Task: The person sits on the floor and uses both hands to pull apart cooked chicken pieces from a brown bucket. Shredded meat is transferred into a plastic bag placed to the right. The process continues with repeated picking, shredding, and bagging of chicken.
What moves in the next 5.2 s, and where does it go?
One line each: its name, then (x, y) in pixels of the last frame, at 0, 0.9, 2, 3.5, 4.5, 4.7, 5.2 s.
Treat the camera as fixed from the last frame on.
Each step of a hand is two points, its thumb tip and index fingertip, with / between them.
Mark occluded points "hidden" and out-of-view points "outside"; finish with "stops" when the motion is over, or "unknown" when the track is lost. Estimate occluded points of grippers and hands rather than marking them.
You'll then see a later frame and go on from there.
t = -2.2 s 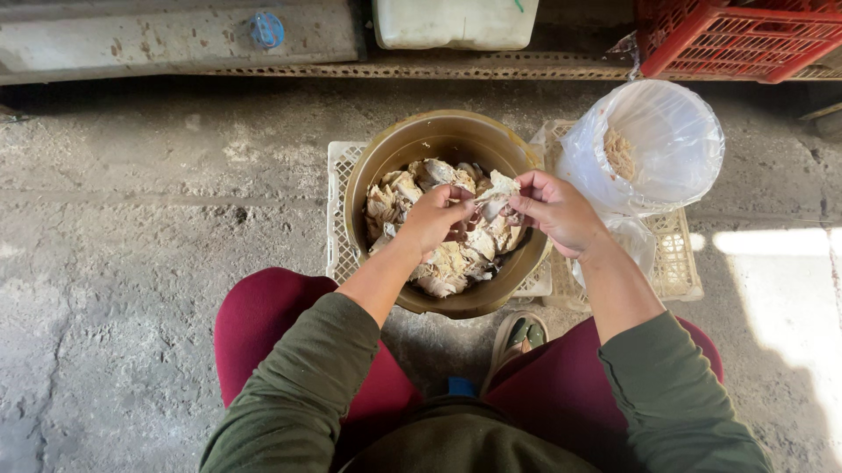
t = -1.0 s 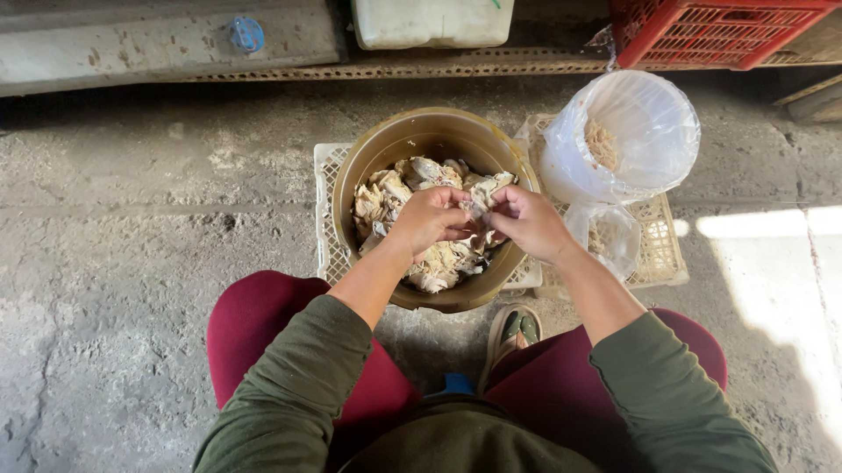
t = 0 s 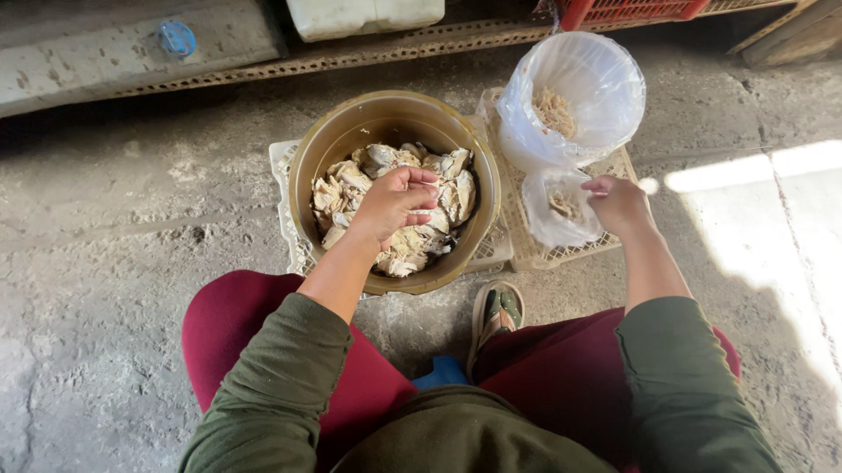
cooked chicken piece with bone: hidden hidden (396, 184) (455, 204) (402, 162) stops
left hand: (435, 192)/(435, 180) (360, 184)/(360, 173) (383, 187)/(375, 166) (393, 173)/(400, 152) (408, 173)/(412, 167) (407, 178)/(412, 170) (400, 182)/(403, 179)
right hand: (591, 200)/(583, 187) (439, 166)/(432, 151) (421, 191)/(399, 170) (463, 200)/(471, 190) (418, 195)/(419, 171) (427, 189)/(426, 171) (416, 189)/(415, 173)

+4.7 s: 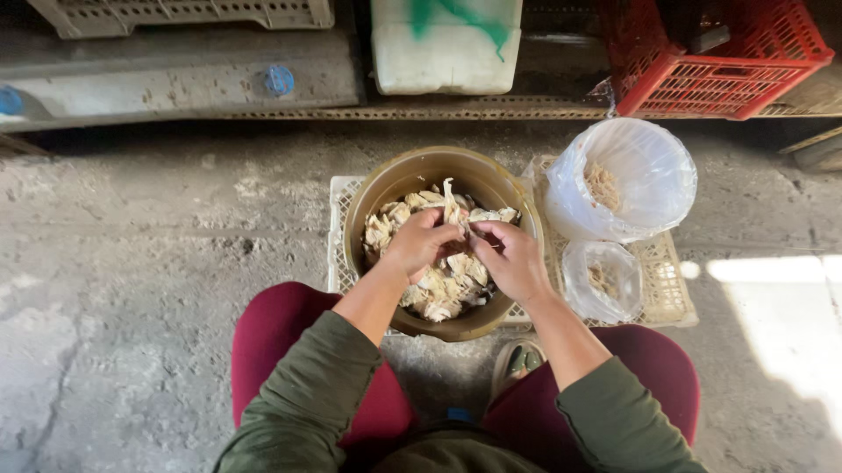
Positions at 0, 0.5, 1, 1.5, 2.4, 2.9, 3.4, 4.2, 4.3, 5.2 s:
cooked chicken piece with bone: (455, 213) (450, 215) (445, 217) (461, 216) (473, 223) (459, 232) (423, 210) (436, 221) (440, 212) (463, 223)
left hand: (458, 229)/(462, 222) (451, 232)/(453, 230) (446, 231)/(445, 231) (455, 232)/(462, 219) (467, 236)/(465, 223) (464, 232)/(459, 226) (421, 194)/(422, 189) (429, 204)/(438, 201) (431, 195)/(434, 187) (453, 228)/(477, 202)
right hand: (475, 241)/(476, 225) (465, 240)/(465, 225) (459, 238)/(465, 220) (484, 224)/(488, 214) (501, 210)/(499, 208) (480, 225)/(480, 224) (506, 206)/(502, 193) (496, 211)/(481, 207) (503, 232)/(485, 207) (533, 203)/(535, 195)

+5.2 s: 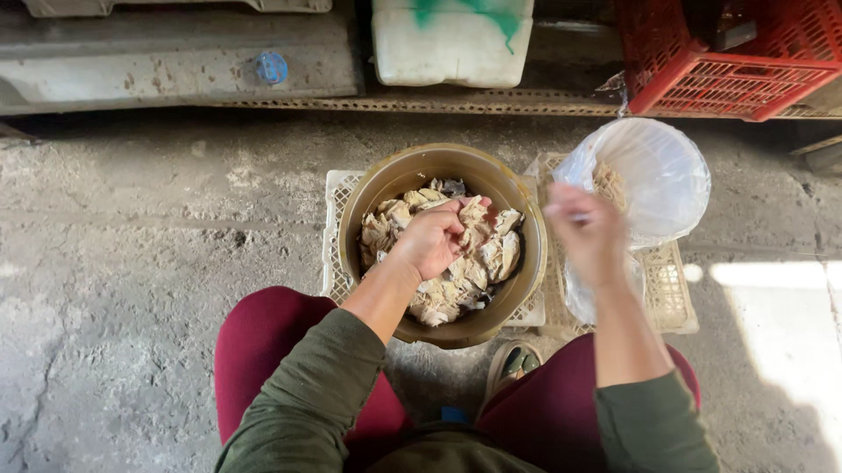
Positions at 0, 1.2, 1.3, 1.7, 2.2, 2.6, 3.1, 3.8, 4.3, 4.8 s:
left hand: (462, 226)/(488, 199) (483, 227)/(484, 213) (483, 226)/(483, 213) (481, 227)/(483, 217) (476, 225)/(477, 211) (474, 232)/(474, 221) (464, 233)/(463, 225) (474, 240)/(470, 233) (483, 235)/(480, 234) (480, 233)/(482, 226)
right hand: (549, 204)/(551, 196) (502, 229)/(499, 210) (496, 229)/(492, 206) (495, 231)/(492, 218) (509, 221)/(502, 215) (499, 220)/(491, 215) (479, 233)/(476, 211) (496, 237)/(487, 222) (493, 238)/(487, 219) (497, 230)/(495, 218)

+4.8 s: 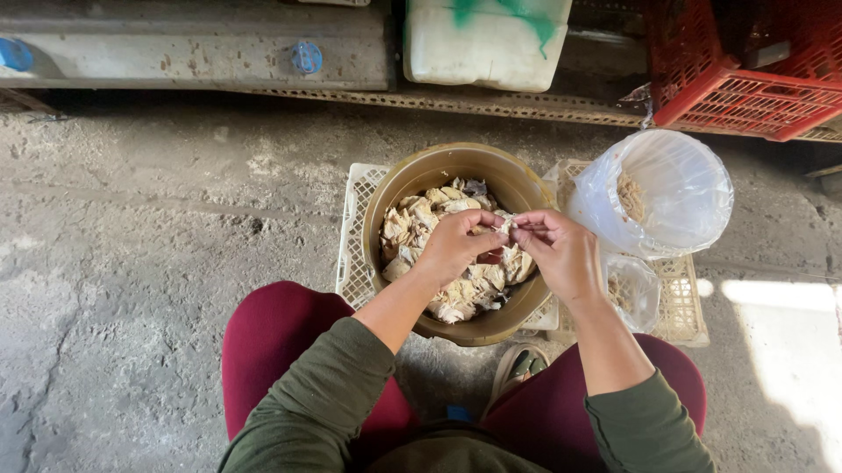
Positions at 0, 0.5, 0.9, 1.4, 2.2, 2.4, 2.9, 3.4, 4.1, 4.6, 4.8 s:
cooked chicken piece with bone: (504, 230) (503, 232) (510, 228) (502, 230) (512, 236) (512, 236) (514, 238) (512, 239) (514, 238) (508, 247) (513, 245)
left hand: (501, 237)/(504, 229) (497, 237)/(499, 235) (506, 236)/(502, 238) (502, 237)/(497, 237) (500, 239)/(509, 234) (496, 238)/(508, 231) (507, 240)/(510, 237) (512, 241)/(510, 241) (502, 245)/(512, 248) (496, 249)/(515, 238) (501, 249)/(518, 239)
right hand: (519, 234)/(518, 223) (510, 246)/(505, 222) (526, 228)/(519, 214) (525, 234)/(511, 222) (525, 246)/(527, 231) (534, 250)/(531, 236) (529, 241)/(527, 227) (522, 251)/(524, 236) (525, 249)/(524, 236) (511, 254)/(516, 238) (511, 260)/(518, 239)

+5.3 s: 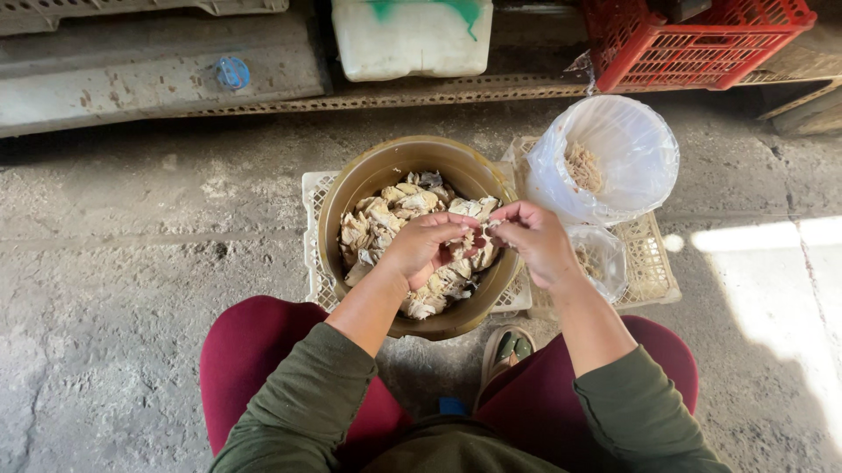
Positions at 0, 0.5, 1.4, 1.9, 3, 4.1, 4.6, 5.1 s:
cooked chicken piece with bone: (474, 235) (465, 245) (469, 234) (449, 237) (462, 235) (459, 233) (473, 228) (458, 226)
left hand: (463, 226)/(473, 226) (453, 249)/(472, 225) (463, 246)/(476, 231) (451, 244)/(460, 232) (458, 243)/(465, 227) (462, 239)/(471, 235) (470, 237)/(473, 223) (468, 234)/(467, 228)
right hand: (490, 223)/(489, 213) (606, 156)/(636, 124) (484, 246)/(486, 234) (469, 254)/(462, 238) (478, 242)/(472, 220) (476, 242)/(466, 220) (489, 232)/(483, 212) (476, 242)/(472, 222)

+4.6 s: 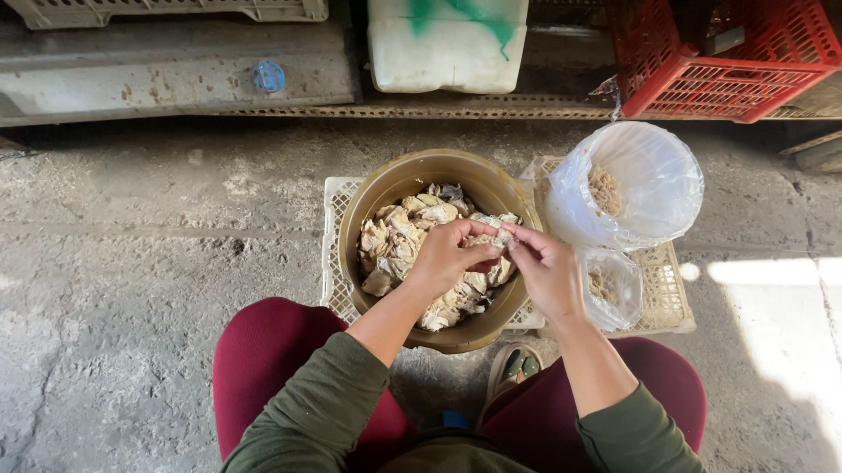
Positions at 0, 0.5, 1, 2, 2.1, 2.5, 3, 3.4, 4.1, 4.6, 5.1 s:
left hand: (494, 249)/(496, 235) (491, 245)/(490, 240) (488, 248)/(488, 239) (483, 252)/(497, 247) (483, 250)/(493, 246) (483, 247)/(496, 230) (472, 241)/(480, 240) (479, 237)/(489, 235) (481, 238)/(482, 235) (483, 242)/(486, 243) (479, 250)/(482, 252)
right hand: (512, 245)/(507, 225) (499, 254)/(496, 234) (500, 253)/(494, 238) (501, 249)/(496, 229) (507, 248)/(501, 233) (511, 239)/(507, 227) (494, 253)/(490, 220) (494, 240)/(492, 225) (484, 254)/(486, 223) (494, 245)/(490, 233) (493, 254)/(489, 236)

